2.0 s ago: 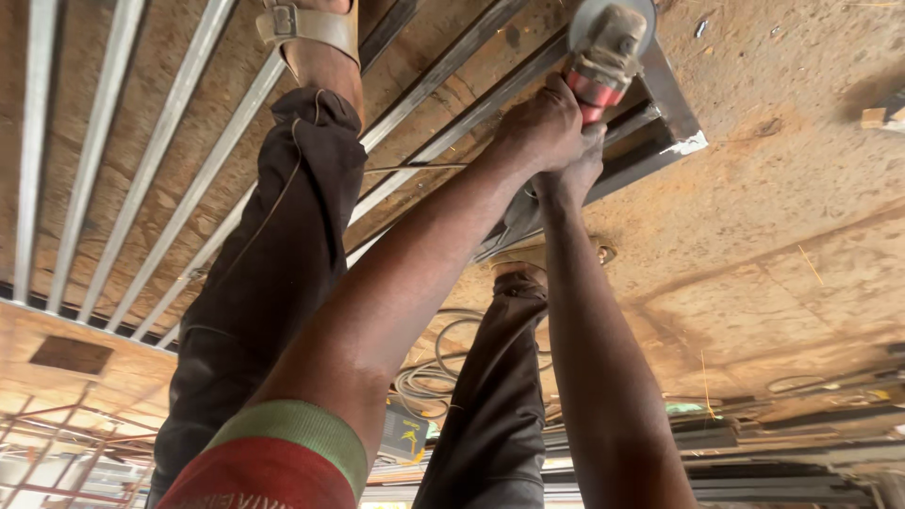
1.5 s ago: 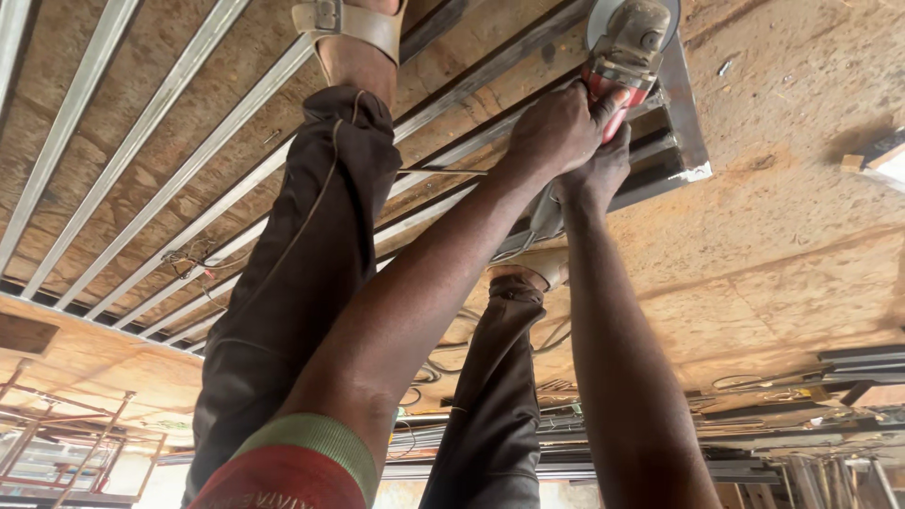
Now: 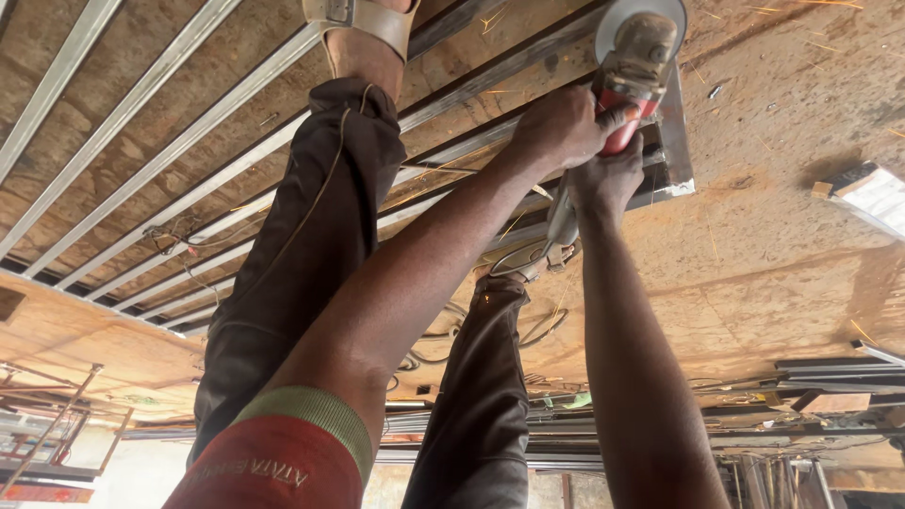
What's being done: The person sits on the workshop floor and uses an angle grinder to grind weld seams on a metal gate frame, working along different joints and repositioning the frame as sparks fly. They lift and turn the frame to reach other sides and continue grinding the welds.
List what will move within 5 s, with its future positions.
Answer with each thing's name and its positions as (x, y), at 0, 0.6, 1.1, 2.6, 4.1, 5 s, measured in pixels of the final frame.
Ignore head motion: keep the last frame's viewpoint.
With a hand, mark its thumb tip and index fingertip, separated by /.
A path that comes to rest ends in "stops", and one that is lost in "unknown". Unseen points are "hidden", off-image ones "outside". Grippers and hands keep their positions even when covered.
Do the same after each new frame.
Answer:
red and black corded angle grinder: (619, 120) (625, 123) (637, 63) (661, 67) outside outside
left hand: (638, 118)/(589, 128) (646, 108)/(594, 123) (638, 29)/(605, 99) (655, 40)/(633, 93) outside/(646, 15) outside/(660, 2)
right hand: (570, 130)/(611, 130) (589, 123)/(620, 119) (616, 68)/(628, 87) (631, 72)/(655, 89) outside/(670, 0) outside

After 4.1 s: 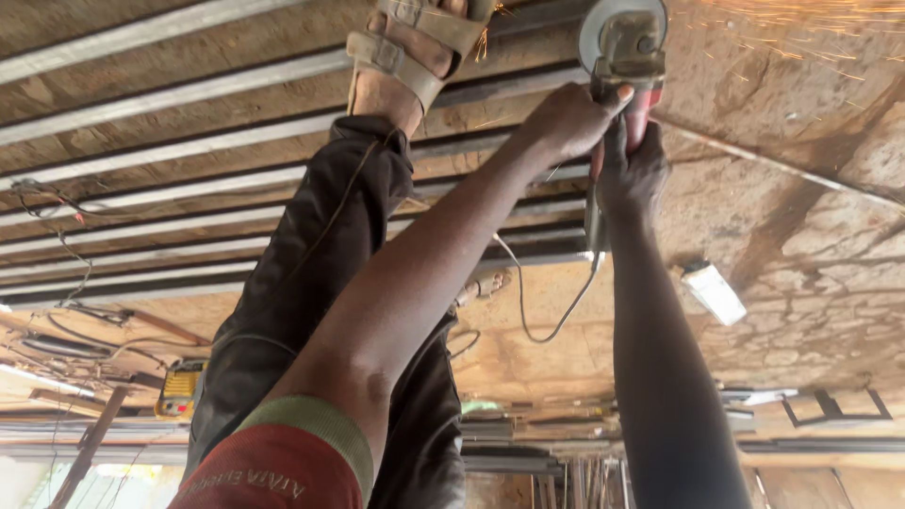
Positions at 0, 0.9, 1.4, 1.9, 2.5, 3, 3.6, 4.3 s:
red and black corded angle grinder: (631, 116) (641, 119) (657, 50) (670, 65) outside outside outside outside
left hand: (642, 87)/(607, 142) (650, 81)/(624, 145) (663, 3)/(637, 77) (670, 22)/(653, 69) outside/(651, 4) outside outside outside
right hand: (612, 123)/(622, 136) (625, 117)/(633, 134) (643, 52)/(651, 81) (649, 59)/(659, 92) outside outside outside outside/(696, 4)

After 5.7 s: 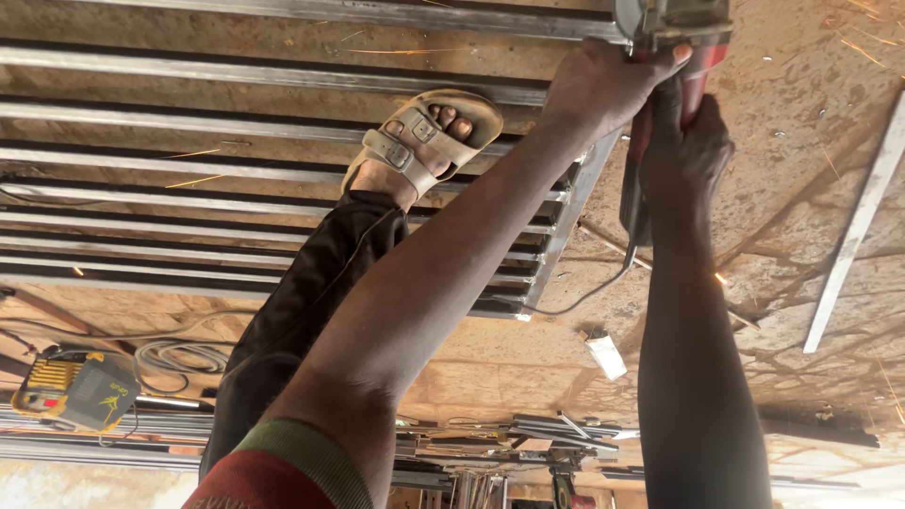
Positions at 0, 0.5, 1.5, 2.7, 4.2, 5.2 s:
red and black corded angle grinder: (686, 82) (676, 95) (632, 225) outside outside outside
left hand: (688, 57)/(642, 101) (683, 65)/(637, 99) (629, 434)/(597, 352) outside outside outside
right hand: (667, 79)/(667, 114) (658, 90)/(662, 127) (593, 259)/(613, 234) outside outside outside

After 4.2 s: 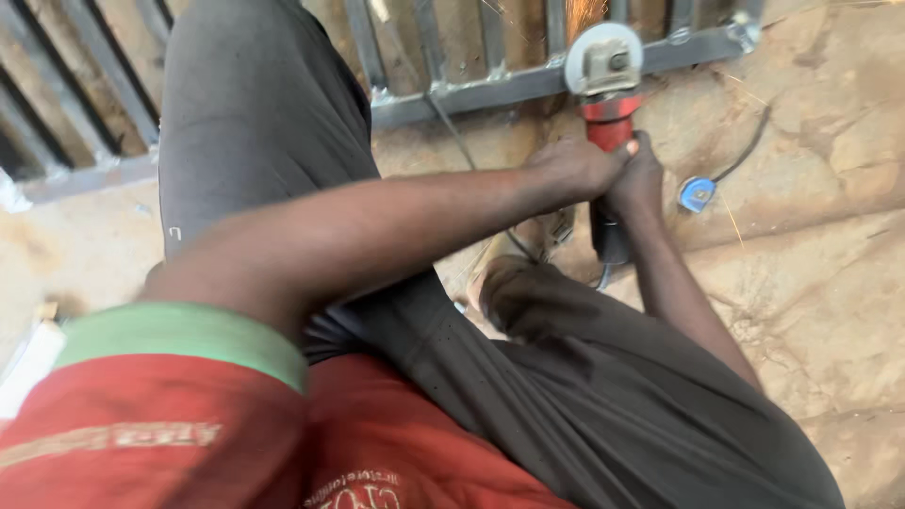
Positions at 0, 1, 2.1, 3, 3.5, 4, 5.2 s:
red and black corded angle grinder: (609, 133) (586, 127) (642, 122) (690, 112) (684, 118) (700, 130) (745, 121)
left hand: (631, 151)/(587, 157) (619, 138)/(596, 125) (660, 132)/(635, 115) (679, 163)/(678, 90) (679, 151)/(676, 92) (717, 155)/(676, 122) (760, 128)/(751, 120)
right hand: (593, 148)/(618, 140) (572, 152)/(594, 142) (625, 137)/(645, 137) (660, 113)/(683, 122) (657, 117)/(682, 124) (690, 135)/(687, 139) (735, 124)/(728, 120)

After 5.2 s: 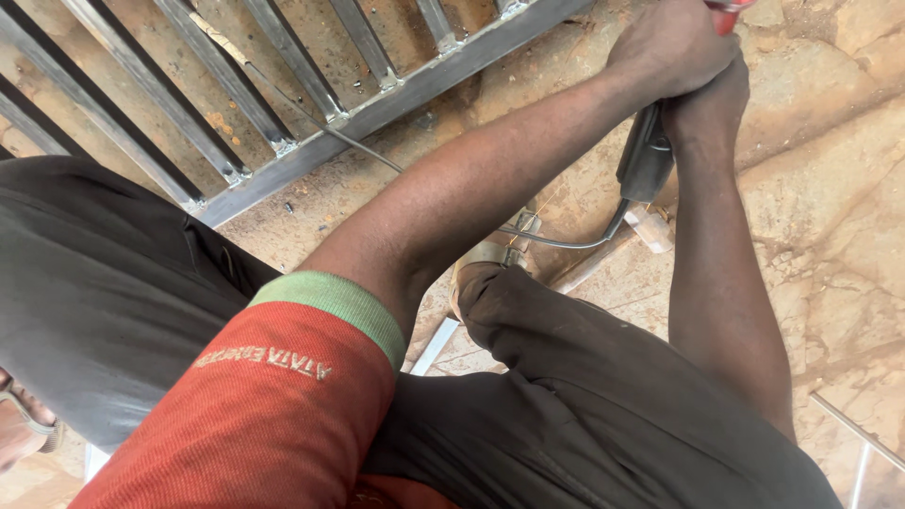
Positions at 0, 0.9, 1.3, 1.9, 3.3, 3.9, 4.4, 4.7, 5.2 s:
red and black corded angle grinder: (704, 31) (693, 27) (699, 26) (699, 28) (699, 33) (700, 43) (698, 55) (695, 47) (692, 42)
left hand: (719, 36)/(709, 29) (716, 31)/(706, 11) (719, 32)/(709, 27) (724, 46)/(703, 43) (716, 50)/(688, 49) (712, 57)/(697, 52) (713, 77)/(685, 73) (714, 67)/(688, 64) (712, 62)/(695, 54)
right hand: (696, 38)/(688, 34) (667, 40)/(682, 39) (672, 43)/(685, 46) (684, 44)/(688, 46) (661, 66)/(669, 71) (677, 66)/(669, 80) (677, 71)/(680, 74) (672, 67)/(669, 78) (676, 70)/(672, 77)

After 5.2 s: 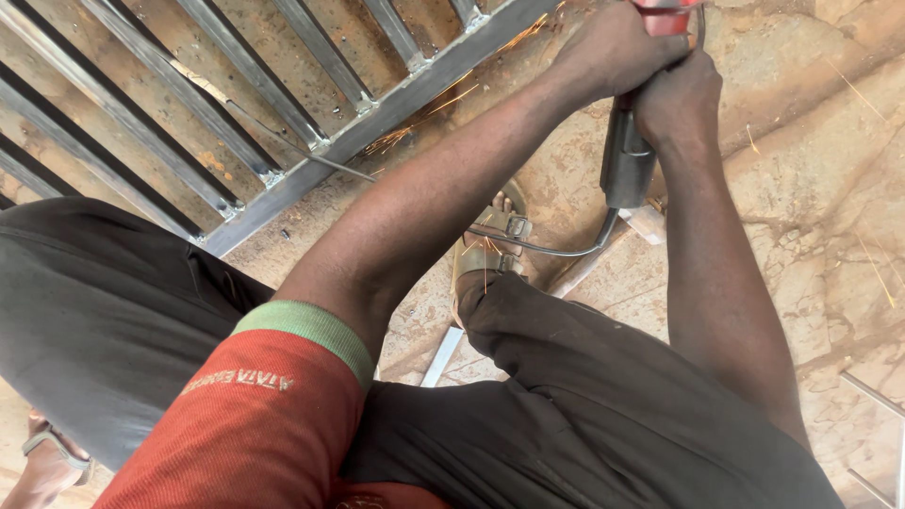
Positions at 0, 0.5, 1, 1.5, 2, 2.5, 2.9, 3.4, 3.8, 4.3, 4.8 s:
red and black corded angle grinder: (663, 31) (669, 37) (604, 107) (609, 188) (613, 95) (623, 80) (630, 76) (636, 69) (639, 60) (640, 62) (588, 109)
left hand: (686, 49)/(670, 43) (696, 57)/(669, 53) (628, 122)/(585, 91) (633, 237)/(549, 187) (622, 125)/(567, 77) (663, 99)/(602, 51) (681, 87)/(607, 61) (687, 76)/(610, 76) (674, 82)/(607, 44) (703, 76)/(610, 62) (605, 134)/(554, 84)
right hand: (650, 61)/(648, 68) (650, 67)/(654, 72) (600, 128)/(583, 117) (664, 173)/(598, 168) (664, 72)/(589, 72) (647, 74)/(576, 70) (650, 78)/(578, 73) (663, 63)/(585, 59) (671, 39)/(591, 35) (664, 42)/(589, 37) (643, 83)/(578, 76)

